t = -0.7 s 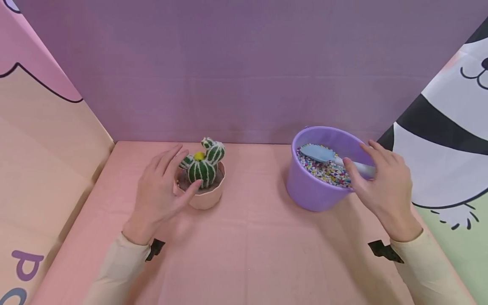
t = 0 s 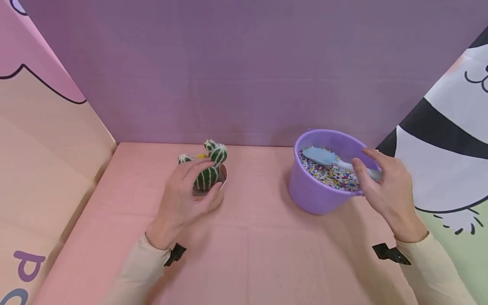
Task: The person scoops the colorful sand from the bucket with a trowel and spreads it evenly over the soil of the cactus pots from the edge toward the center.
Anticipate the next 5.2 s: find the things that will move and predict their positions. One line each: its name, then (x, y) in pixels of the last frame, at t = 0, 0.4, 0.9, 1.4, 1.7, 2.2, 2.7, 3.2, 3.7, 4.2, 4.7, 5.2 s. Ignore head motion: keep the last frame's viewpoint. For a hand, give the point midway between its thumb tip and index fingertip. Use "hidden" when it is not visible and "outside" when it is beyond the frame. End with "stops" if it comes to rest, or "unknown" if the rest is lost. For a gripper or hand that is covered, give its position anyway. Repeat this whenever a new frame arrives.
light blue trowel: (333, 161) (333, 161) (333, 161) (333, 161) (333, 161) (335, 161) (335, 161) (355, 165) (362, 177) (339, 169) (336, 168) (334, 167)
left hand: (227, 173) (245, 178) (266, 181) (280, 178) (289, 174) (303, 169) (311, 163) stops
right hand: (364, 155) (364, 157) (361, 160) (356, 160) (354, 160) (348, 164) (348, 166) (371, 167) (377, 175) (351, 170) (346, 169) (346, 169)

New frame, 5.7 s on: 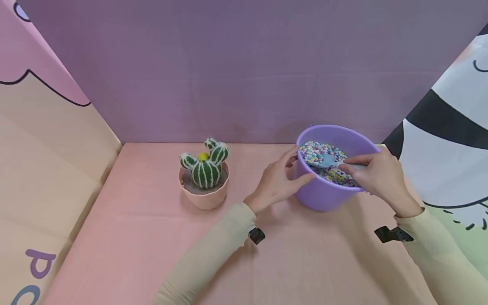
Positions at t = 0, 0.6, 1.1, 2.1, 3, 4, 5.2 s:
light blue trowel: (335, 163) (344, 163) (346, 162) (348, 160) (349, 162) (338, 164) (316, 168)
right hand: (348, 165) (357, 166) (363, 165) (366, 165) (368, 167) (356, 168) (336, 172)

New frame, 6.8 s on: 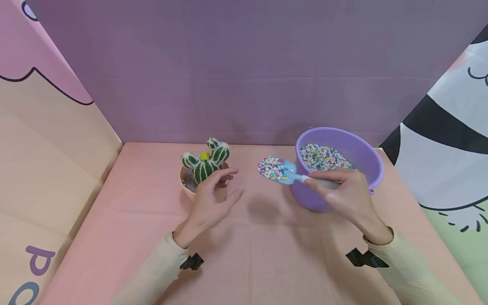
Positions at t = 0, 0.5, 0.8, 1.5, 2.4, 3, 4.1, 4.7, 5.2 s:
light blue trowel: (292, 175) (283, 176) (283, 176) (273, 176) (260, 178) (257, 179) (253, 176) stops
left hand: (250, 180) (226, 181) (211, 177) (190, 174) (198, 173) (198, 173) stops
right hand: (313, 178) (304, 179) (304, 179) (294, 178) (281, 181) (276, 181) (271, 175) (270, 174) (269, 171)

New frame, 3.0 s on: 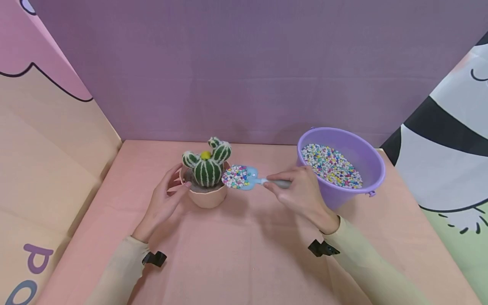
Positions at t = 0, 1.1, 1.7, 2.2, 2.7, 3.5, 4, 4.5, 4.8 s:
right hand: (274, 181) (269, 175) (268, 174) stops

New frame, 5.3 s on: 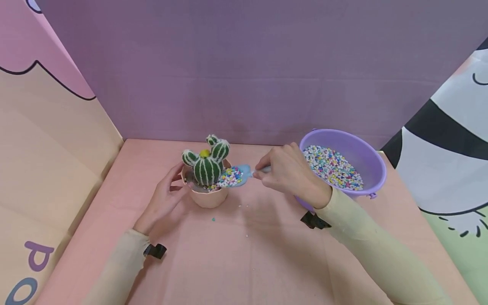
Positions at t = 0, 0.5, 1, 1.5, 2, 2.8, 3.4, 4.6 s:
light blue trowel: (248, 174) (248, 173) (248, 174) (249, 174) (249, 174) (250, 174) (253, 171) (276, 165)
left hand: (200, 171) (204, 178) (206, 178) (209, 178) (208, 179) (210, 177) (208, 176) (201, 167)
right hand: (264, 171) (263, 171) (264, 171) (265, 172) (265, 173) (267, 171) (268, 172) (296, 169)

